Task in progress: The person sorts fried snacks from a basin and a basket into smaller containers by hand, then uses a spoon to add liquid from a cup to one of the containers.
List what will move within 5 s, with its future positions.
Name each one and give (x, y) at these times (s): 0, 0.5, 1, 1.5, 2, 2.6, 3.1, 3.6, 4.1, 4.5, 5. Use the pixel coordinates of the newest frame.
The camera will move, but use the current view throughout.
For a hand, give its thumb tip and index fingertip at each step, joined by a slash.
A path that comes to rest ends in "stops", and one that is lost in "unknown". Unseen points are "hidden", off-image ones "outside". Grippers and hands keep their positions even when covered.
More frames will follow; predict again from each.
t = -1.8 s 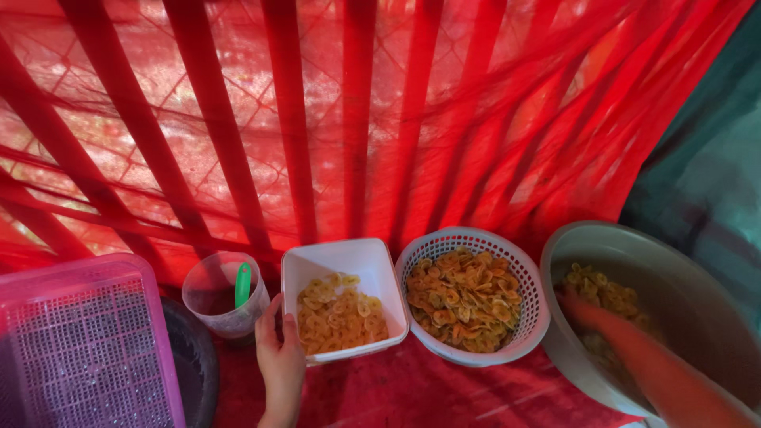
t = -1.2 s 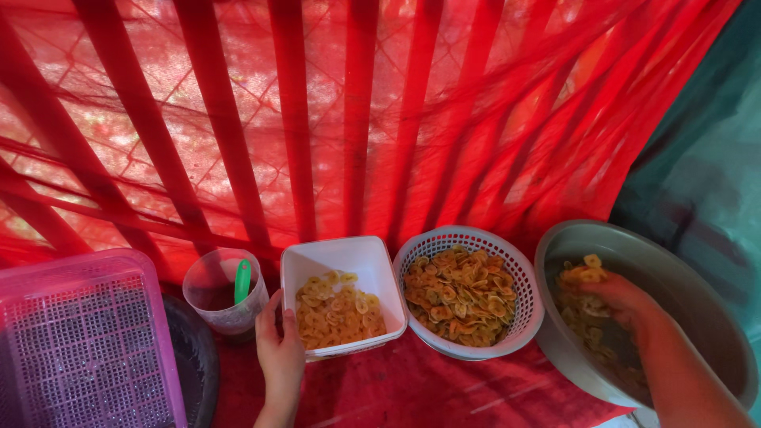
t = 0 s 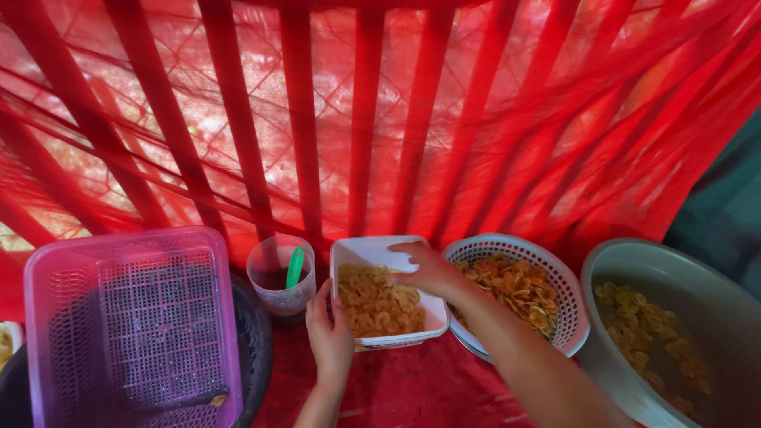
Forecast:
green plastic measuring spoon: (294, 270) (294, 270) (294, 270) (294, 270) (294, 270) (294, 270) (292, 286) (284, 292) (292, 276) (305, 266) (388, 258)
handful of yellow fried chips: hidden hidden hidden (627, 322) (612, 262) hidden hidden hidden hidden hidden hidden
left hand: (335, 298)/(329, 282) (327, 303)/(322, 287) (328, 303)/(323, 287) (328, 303)/(322, 286) (327, 302)/(322, 285) (330, 313)/(320, 291) (251, 274)/(245, 266) (273, 299)/(255, 287) (275, 303)/(252, 291) (273, 302)/(251, 287) (309, 310)/(288, 284)
right hand: (391, 282)/(389, 248) (614, 347)/(623, 350) (585, 335)/(582, 325) (626, 309)/(621, 300) (607, 255)/(596, 247) (392, 261)/(388, 254) (276, 275)/(277, 278) (285, 273)/(290, 271) (315, 260)/(313, 259) (344, 255)/(338, 257) (419, 251)/(418, 250)

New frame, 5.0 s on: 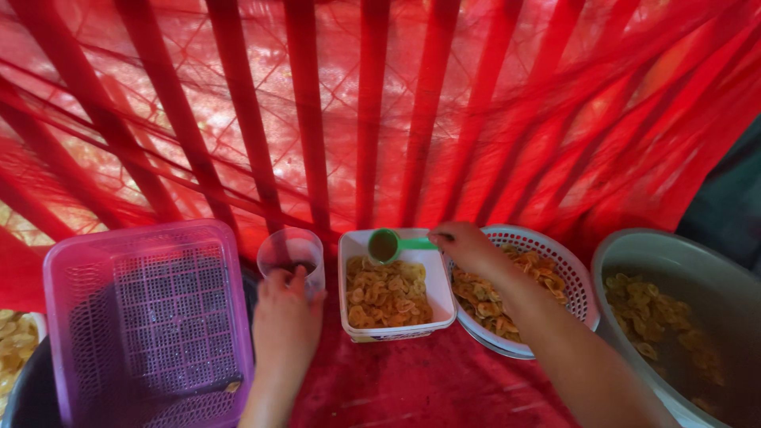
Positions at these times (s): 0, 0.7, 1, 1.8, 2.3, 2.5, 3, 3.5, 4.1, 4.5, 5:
green plastic measuring spoon: (398, 245) (330, 234) (323, 240) (309, 252) (384, 241) (400, 251) (297, 246) (292, 274) (318, 244) (389, 248) (335, 234)
left hand: (320, 295)/(299, 270) (352, 307)/(335, 287) (354, 310)/(342, 294) (350, 310)/(339, 294) (347, 309)/(343, 294) (346, 309)/(342, 295) (351, 310)/(344, 294) (355, 312)/(346, 295) (351, 311)/(343, 294) (349, 308)/(342, 292) (350, 297)/(343, 285)
right hand: (429, 238)/(428, 237) (366, 227)/(364, 223) (295, 254)/(298, 254) (346, 236)/(342, 241) (418, 231)/(417, 238) (432, 264)/(425, 252) (325, 239)/(324, 232) (290, 260)/(292, 254) (359, 225)/(354, 230) (421, 238)/(416, 237) (372, 237)/(368, 223)

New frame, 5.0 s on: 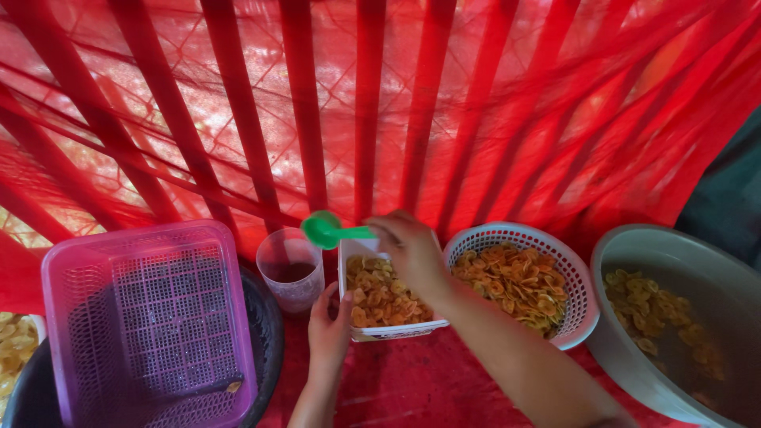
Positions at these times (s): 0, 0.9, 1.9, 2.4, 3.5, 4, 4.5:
green plastic measuring spoon: (337, 232) (312, 268) stops
left hand: (350, 296)/(342, 284) (346, 306)/(341, 285) (344, 302)/(337, 281) (341, 309)/(334, 288) (342, 312)/(335, 291) (343, 307)/(333, 285) (343, 300)/(335, 276)
right hand: (373, 235)/(369, 221) (456, 289)/(461, 252) (460, 297)/(457, 257) (457, 303)/(453, 265) (458, 297)/(453, 262) (461, 295)/(458, 256) (462, 289)/(461, 250)

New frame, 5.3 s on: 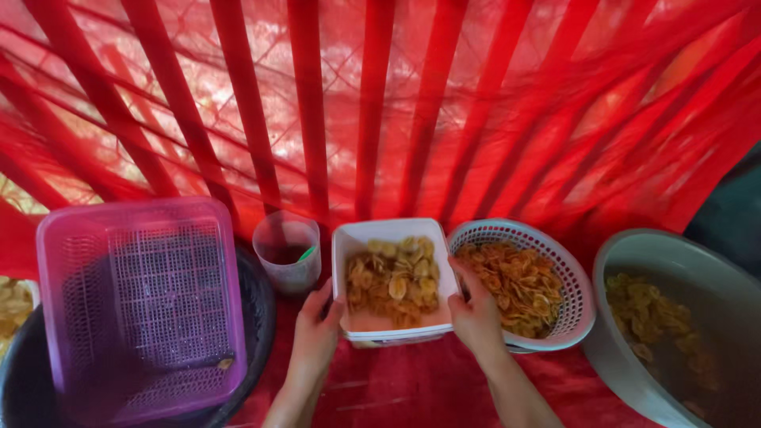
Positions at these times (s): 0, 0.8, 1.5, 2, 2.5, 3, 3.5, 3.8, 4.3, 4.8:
white square plastic container: (395, 281) (399, 291) (400, 290) (399, 284) (402, 297) (404, 289) (404, 288) (400, 280) stops
left hand: (340, 313)/(335, 290) (341, 309)/(335, 285) (342, 314)/(334, 288) (342, 300)/(334, 275) (344, 313)/(336, 288) (345, 310)/(333, 280) (344, 307)/(332, 275) (344, 307)/(333, 279) stops
right hand: (460, 310)/(458, 274) (460, 299)/(458, 265) (459, 305)/(458, 270) (458, 295)/(458, 260) (460, 305)/(459, 271) (466, 299)/(465, 262) (464, 298)/(465, 260) (459, 299)/(461, 261) (459, 304)/(460, 265) (458, 309)/(461, 272)

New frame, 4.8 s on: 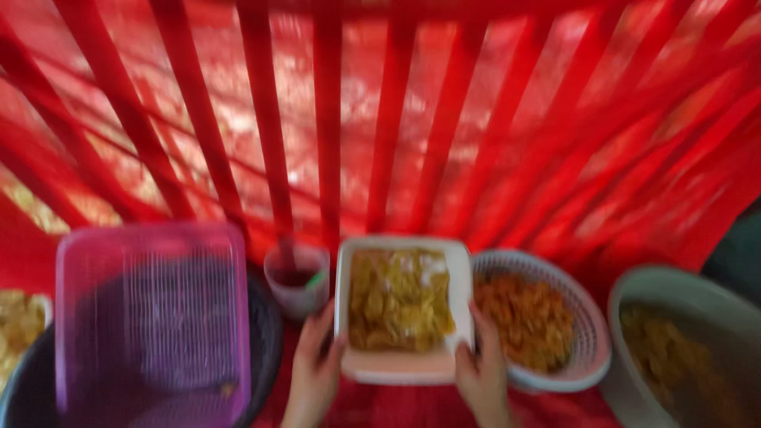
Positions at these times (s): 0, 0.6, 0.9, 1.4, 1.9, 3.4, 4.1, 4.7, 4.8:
white square plastic container: (403, 309) (398, 320) (407, 320) (403, 320) (403, 318) (402, 318) (399, 325) (404, 304) (398, 321)

